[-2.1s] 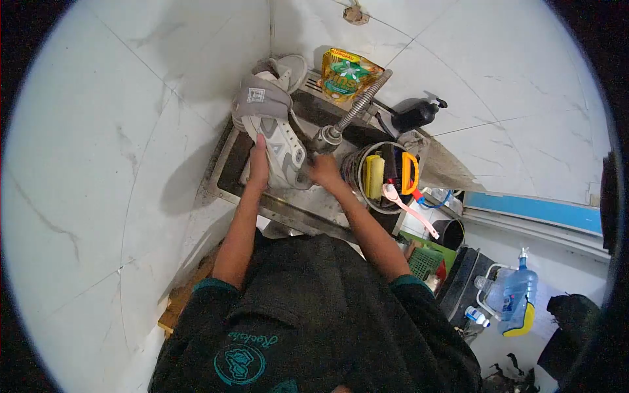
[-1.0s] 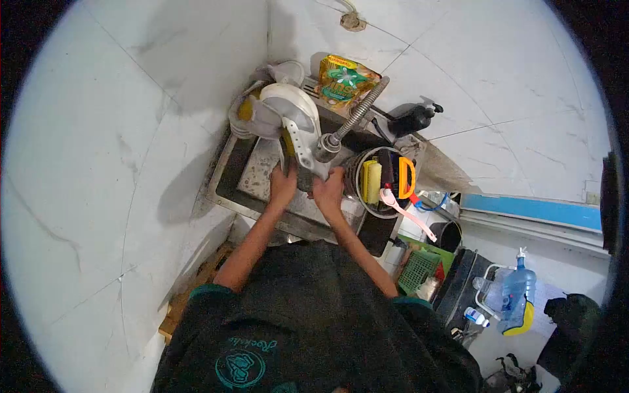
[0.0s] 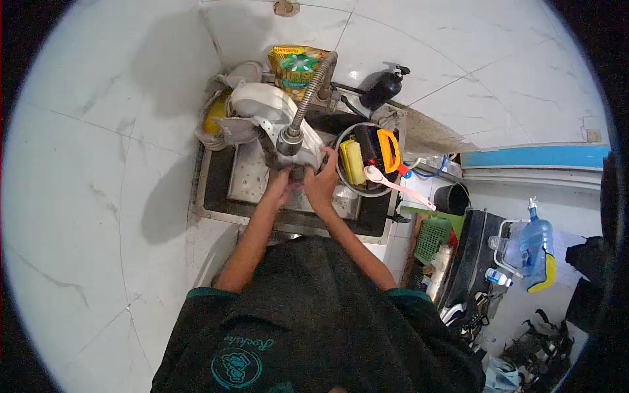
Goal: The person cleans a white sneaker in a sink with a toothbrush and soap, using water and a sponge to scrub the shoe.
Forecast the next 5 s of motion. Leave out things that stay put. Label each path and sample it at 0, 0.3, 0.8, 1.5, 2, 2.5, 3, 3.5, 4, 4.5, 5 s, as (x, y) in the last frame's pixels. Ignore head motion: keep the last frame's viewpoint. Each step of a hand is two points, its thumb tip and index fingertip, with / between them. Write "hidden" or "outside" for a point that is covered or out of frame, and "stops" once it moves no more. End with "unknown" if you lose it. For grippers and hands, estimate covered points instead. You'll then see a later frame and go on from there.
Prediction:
white and grey sneaker: (275, 128) (271, 119) (266, 119) (266, 113) (264, 115) (270, 132) (284, 137) (242, 132) (218, 137) (211, 127) (214, 127)
left hand: (297, 165)/(294, 156) (291, 169)/(283, 164) (280, 164)/(270, 158) (274, 158)/(269, 154) (271, 153)/(258, 140) (296, 166)/(286, 151) (295, 177)/(288, 165) (274, 168)/(255, 153) (245, 159)/(228, 144) (243, 143)/(222, 125) (236, 141)/(227, 126)
right hand: (311, 166)/(326, 147) (306, 164)/(319, 148) (292, 161)/(305, 143) (282, 158)/(302, 143) (285, 159)/(303, 137) (313, 161)/(323, 146) (317, 178)/(329, 166) (281, 164)/(285, 147) (253, 169)/(272, 126) (254, 149)/(258, 121) (256, 153)/(272, 127)

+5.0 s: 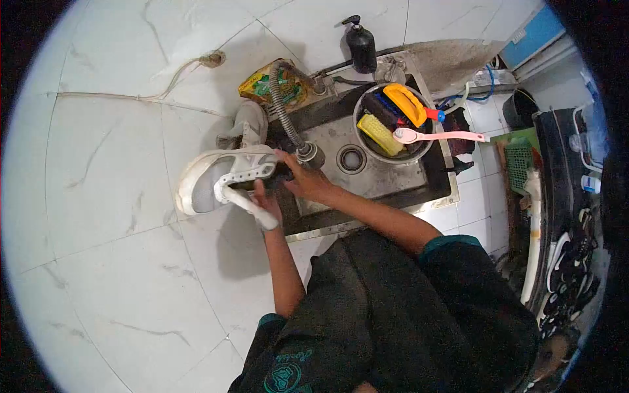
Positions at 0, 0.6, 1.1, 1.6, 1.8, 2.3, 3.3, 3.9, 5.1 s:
white and grey sneaker: (234, 180) (263, 179) (303, 160) (281, 167) (282, 170) (289, 165) (308, 163) (305, 164) (322, 164)
left hand: (254, 182)/(247, 170) (290, 195)/(287, 186) (319, 180)/(321, 173) (284, 183)/(292, 169) (295, 184)/(299, 173) (296, 182)/(301, 168) (328, 171)/(299, 171) (326, 177)/(295, 181) (341, 183)/(310, 178)
right hand: (282, 179)/(278, 152) (320, 174)/(319, 172) (342, 173)/(344, 157) (324, 169)/(323, 158) (335, 165)/(335, 155) (335, 168)/(344, 164) (332, 161)/(330, 167) (333, 152)/(325, 157) (329, 159)/(326, 156)

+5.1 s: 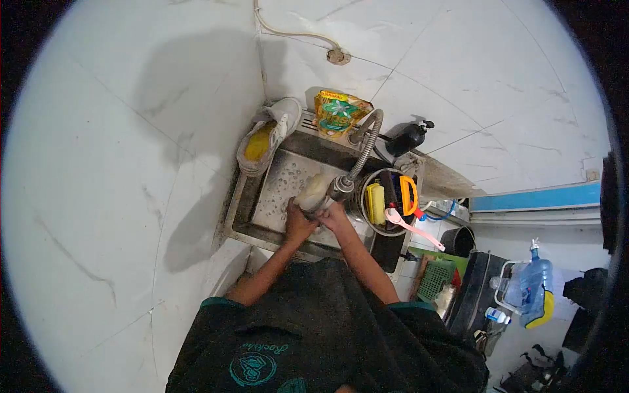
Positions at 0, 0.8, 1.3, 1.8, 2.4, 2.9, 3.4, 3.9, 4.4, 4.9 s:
white and grey sneaker: (314, 195) (314, 203) (311, 205) (316, 207) (302, 201) (321, 215) (328, 219) (329, 215) (329, 214) (335, 218)
left hand: (321, 219)/(297, 198) (311, 203)/(298, 188) (312, 209)/(299, 193) (317, 213)/(304, 189) (315, 219)/(305, 196) (310, 210)/(303, 195) (315, 201)/(303, 190) (312, 199)/(299, 188) (304, 194)/(297, 186) (315, 199)/(316, 190)
right hand: (325, 195)/(321, 190) (337, 204)/(331, 200) (323, 195)/(316, 199) (343, 194)/(329, 199) (303, 195)/(305, 195) (331, 208)/(327, 206) (341, 213)/(339, 210) (334, 210)/(334, 209) stops

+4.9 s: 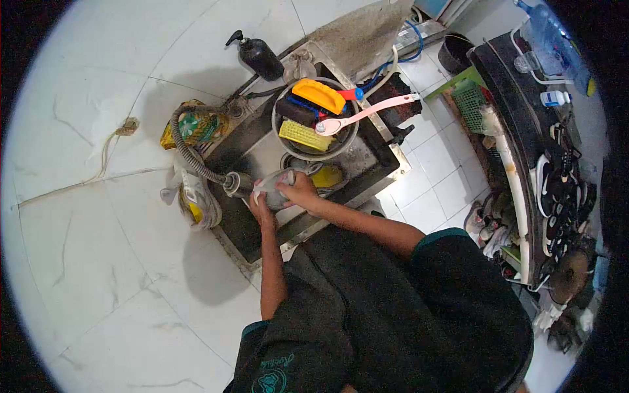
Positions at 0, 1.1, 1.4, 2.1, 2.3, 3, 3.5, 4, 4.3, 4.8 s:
white and grey sneaker: (292, 183) (292, 182) (290, 182) (283, 185) (277, 195) (285, 188) (289, 193) (284, 197) (277, 202) (263, 217)
pink long-handled brush: (366, 113) (366, 113) (366, 113) (366, 113) (366, 113) (366, 113) (366, 113) (366, 113) (366, 113) (352, 120)
left hand: (261, 190)/(259, 180) (258, 190)/(257, 179) (257, 192)/(255, 181) (256, 200)/(255, 188) (248, 199)/(262, 191) (271, 192)/(269, 182) (260, 179)/(276, 171) (241, 194)/(255, 179) (240, 209)/(249, 196) (244, 230)/(233, 230)
right hand: (275, 185)/(281, 181) (271, 184)/(277, 178) (271, 185)/(278, 182) (270, 192)/(276, 186) (271, 194)/(277, 190) (284, 192)/(295, 174) (285, 205)/(278, 178) (306, 200)/(297, 177) (305, 193)/(297, 180) (362, 111)/(360, 95)

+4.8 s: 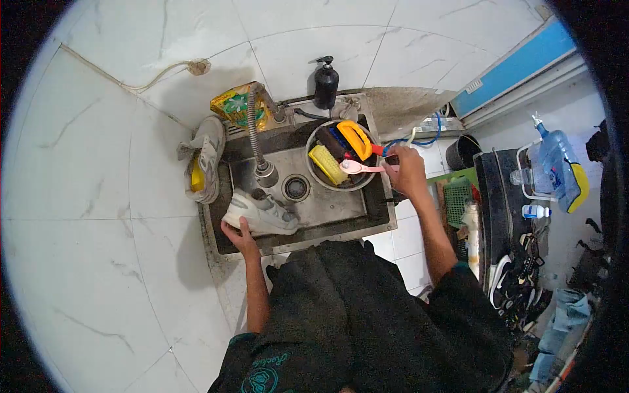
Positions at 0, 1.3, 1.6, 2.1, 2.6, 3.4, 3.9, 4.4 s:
small black brush: hidden hidden hidden hidden hidden (374, 170) (364, 173) (321, 209)
pink long-handled brush: (374, 169) (374, 167) (386, 158) stops
left hand: (241, 218)/(226, 215) (261, 236)/(237, 229) (268, 234)/(240, 224) (267, 231)/(241, 222) (270, 231)/(243, 221) (269, 233)/(237, 224) (270, 235)/(243, 215) (267, 238)/(244, 218)
right hand: (387, 165)/(392, 153) (364, 146)/(367, 136) (313, 117)/(313, 111) (351, 159)/(355, 154) (350, 171)/(353, 166) (383, 174)/(385, 172) (376, 173)/(373, 169) (338, 218)/(335, 212)

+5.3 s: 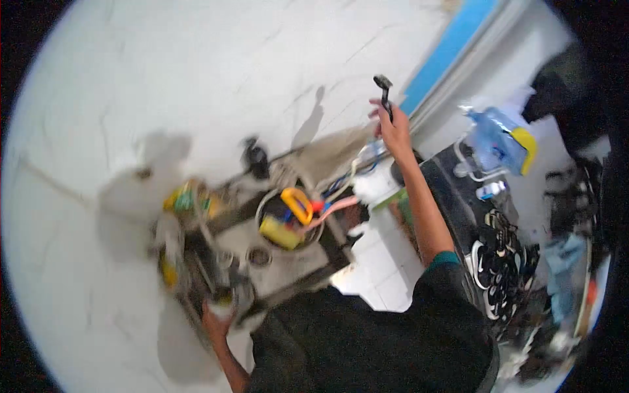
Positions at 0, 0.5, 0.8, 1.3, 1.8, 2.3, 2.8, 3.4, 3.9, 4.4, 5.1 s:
white and grey sneaker: (228, 298) (231, 300) (232, 297) (235, 297) (236, 296) (243, 299) (245, 297) (248, 297) stops
small black brush: (385, 98) (463, 10) (448, 11) (381, 127) (272, 290) (268, 292) (266, 288) stops
left hand: (234, 312)/(206, 299) (242, 310)/(211, 297) (241, 309)/(212, 296) (240, 308)/(212, 295) (237, 296)/(216, 291) (245, 300)/(237, 303) (252, 299)/(241, 301) stops
right hand: (380, 107)/(372, 104) (454, 4)/(451, 11) (419, 23)/(421, 28) (404, 44)/(407, 47) (273, 296)/(272, 289) (267, 296)/(271, 289) (265, 294)/(270, 287) (267, 294)/(275, 289) (267, 294)/(274, 288) (267, 293)/(273, 285) (267, 288)/(275, 280)

